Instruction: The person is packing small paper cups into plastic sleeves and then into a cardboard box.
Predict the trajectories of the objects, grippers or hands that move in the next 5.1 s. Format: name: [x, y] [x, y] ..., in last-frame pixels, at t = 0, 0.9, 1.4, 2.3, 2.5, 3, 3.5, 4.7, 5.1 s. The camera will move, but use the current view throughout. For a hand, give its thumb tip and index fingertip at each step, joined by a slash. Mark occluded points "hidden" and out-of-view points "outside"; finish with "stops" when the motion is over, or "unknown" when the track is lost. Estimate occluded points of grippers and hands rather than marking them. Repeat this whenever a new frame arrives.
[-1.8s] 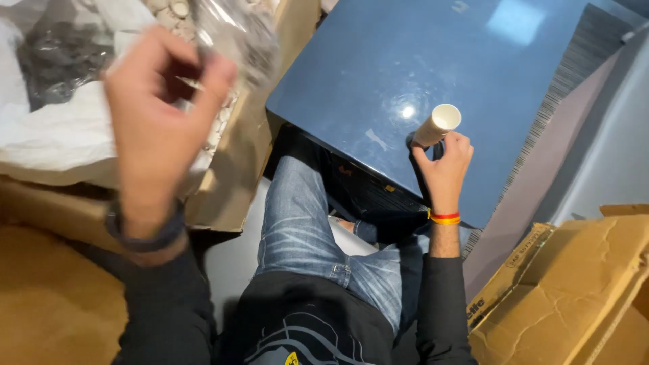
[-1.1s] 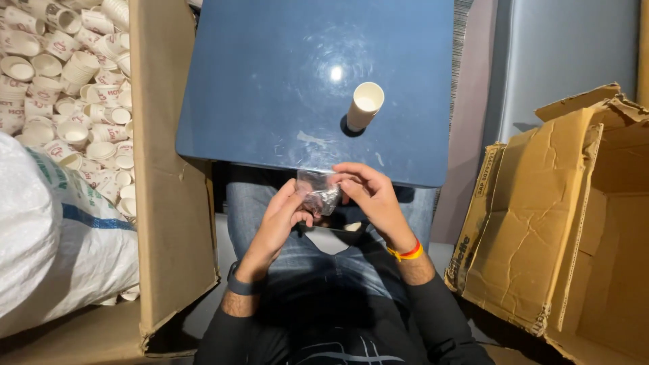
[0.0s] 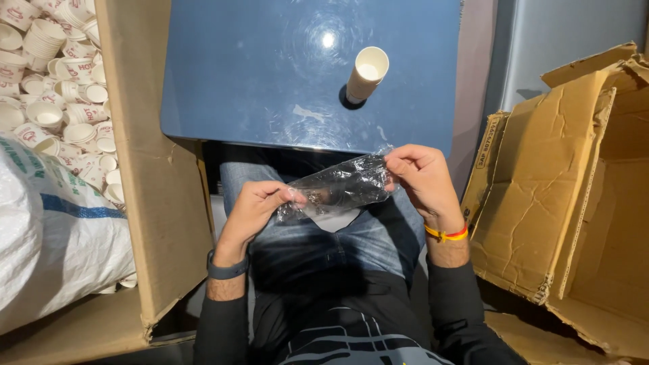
tall stack of paper cups: [366, 75] [366, 75] [370, 73] [375, 175] [373, 167] [379, 163] [370, 166] [372, 171] [346, 162]
clear plastic sleeve: [337, 188] [349, 188] [312, 177] [321, 183] [330, 185] [332, 188] [333, 189] [331, 185] [329, 184]
left hand: [294, 197]/[301, 196] [355, 213]/[345, 172] [331, 187]/[327, 164] [342, 198]/[331, 159] [350, 203]/[337, 162] [349, 203]/[344, 166] [354, 202]/[348, 166] [344, 191]/[340, 155] [354, 190]/[343, 163]
right hand: [391, 160]/[385, 158] [373, 178]/[373, 158] [348, 96]/[394, 35] [352, 197]/[405, 127] [348, 193]/[399, 122] [354, 190]/[406, 119] [344, 195]/[391, 129] [344, 191]/[400, 136] [339, 183]/[362, 127]

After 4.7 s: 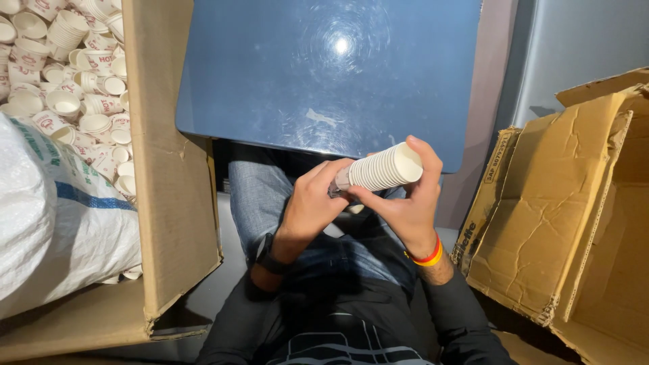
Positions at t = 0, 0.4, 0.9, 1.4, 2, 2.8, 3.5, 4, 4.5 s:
tall stack of paper cups: [382, 169] [357, 159] [356, 166] [361, 174] [382, 153] [339, 168] [349, 183] [355, 173] [366, 189]
clear plastic sleeve: [340, 184] [338, 183] [345, 183] [358, 189] [362, 174] [364, 158] [349, 172] [360, 159] [368, 169]
left hand: [353, 190]/[351, 154] [362, 190]/[353, 162] [370, 191]/[363, 154] [380, 185]/[350, 127] [365, 181]/[358, 153] [366, 181]/[341, 127] [357, 193]/[347, 158] [373, 210]/[338, 129] [357, 178]/[361, 153]
right hand: [353, 189]/[412, 138] [349, 181]/[375, 127] [348, 187]/[363, 141] [347, 196]/[367, 148] [382, 176]/[412, 135] [382, 164]/[379, 158] [333, 206]/[342, 187] [361, 185]/[360, 169] [387, 160]/[397, 140]

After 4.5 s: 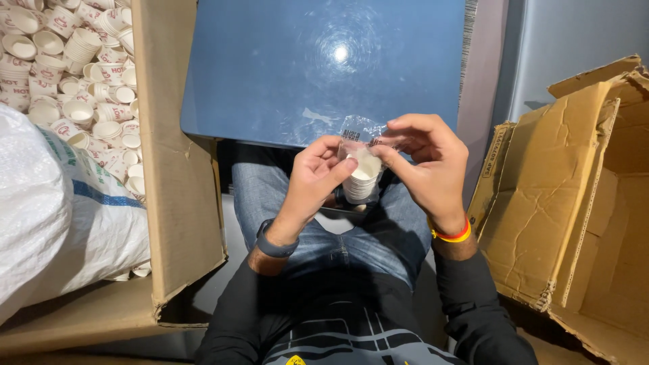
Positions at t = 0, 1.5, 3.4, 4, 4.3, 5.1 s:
tall stack of paper cups: [361, 175] [345, 177] hidden [556, 269] [543, 247] hidden
clear plastic sleeve: [362, 157] [341, 170] hidden [556, 269] [543, 247] hidden
left hand: [353, 167]/[356, 143] [347, 164]/[342, 157] [348, 124]/[341, 97] [348, 117]/[349, 92] [343, 116]/[354, 91] [345, 119]/[341, 94]
right hand: [379, 146]/[388, 125] [362, 164]/[356, 156] unknown

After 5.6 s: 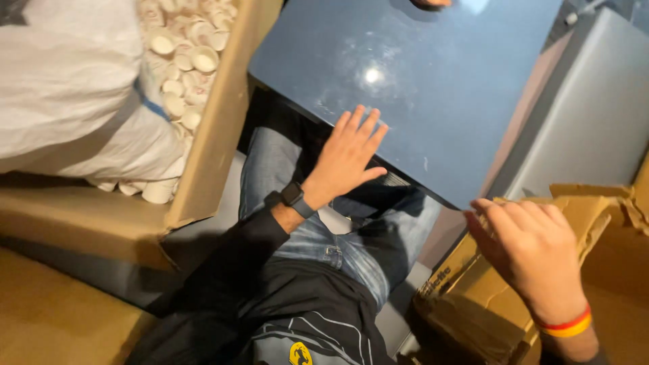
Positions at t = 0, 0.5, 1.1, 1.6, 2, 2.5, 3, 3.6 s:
short stack of paper cups: hidden hidden hidden [379, 103] [416, 137] [415, 129] [409, 132] [405, 137]
left hand: [383, 165]/[381, 122] [360, 150]/[371, 133] [348, 151]/[360, 128] [384, 140]/[371, 86] [426, 151]/[437, 118] [420, 141]/[431, 106] [421, 141]/[427, 96] [420, 143]/[429, 102]
right hand: [474, 215]/[483, 202] [188, 58]/[188, 43] [203, 40]/[198, 25] [388, 118]/[390, 106] [435, 149]/[431, 142] [433, 142]/[434, 134] [452, 122]/[456, 115] [456, 125]/[459, 118]

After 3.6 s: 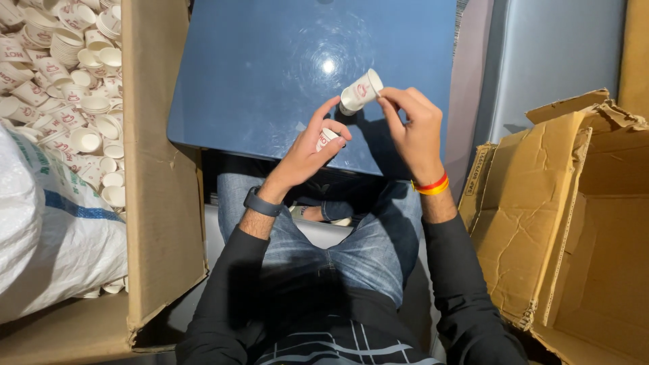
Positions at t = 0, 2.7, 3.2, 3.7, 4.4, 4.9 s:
medium stack of paper cups: hidden hidden [40, 48] [328, 171] [334, 118] [325, 110]
small paper cup: hidden hidden hidden hidden [357, 116] [373, 67]
left hand: [343, 142]/[337, 97] [309, 186]/[300, 178] [293, 178]/[299, 179] [295, 140]/[324, 152] [345, 126]/[349, 126] [331, 96]/[343, 101]

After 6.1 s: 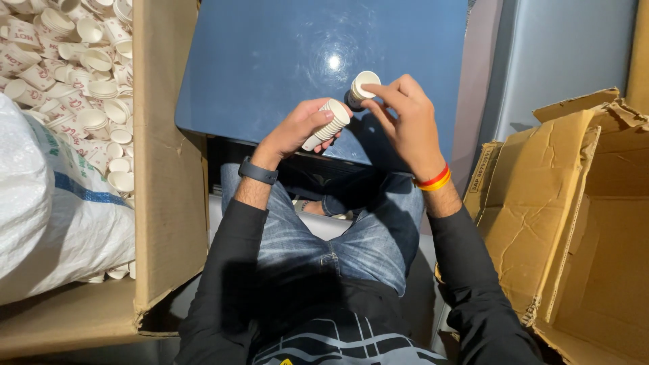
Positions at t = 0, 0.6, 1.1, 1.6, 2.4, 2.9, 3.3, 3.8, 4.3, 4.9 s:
small paper cup: hidden [376, 70] [365, 85] [365, 85] hidden hidden hidden hidden hidden hidden
small paper cup: hidden hidden hidden [381, 69] [368, 82] hidden hidden hidden hidden hidden
small paper cup: hidden hidden hidden hidden [347, 98] [370, 77] [365, 84] [365, 84] hidden hidden
left hand: [333, 110]/[349, 114] [333, 114]/[351, 117] [333, 111]/[350, 113] [334, 114]/[354, 110] [334, 116]/[353, 105] [333, 114]/[353, 102] [336, 116]/[351, 98] [338, 117]/[352, 93] stops
right hand: [367, 102]/[368, 85] [384, 81]/[388, 75] [352, 119]/[352, 105] [391, 80]/[396, 72] [357, 111]/[358, 104] [378, 91]/[381, 81] [344, 127]/[343, 119] [379, 90]/[385, 80] [344, 131]/[343, 122] [372, 94]/[376, 80]

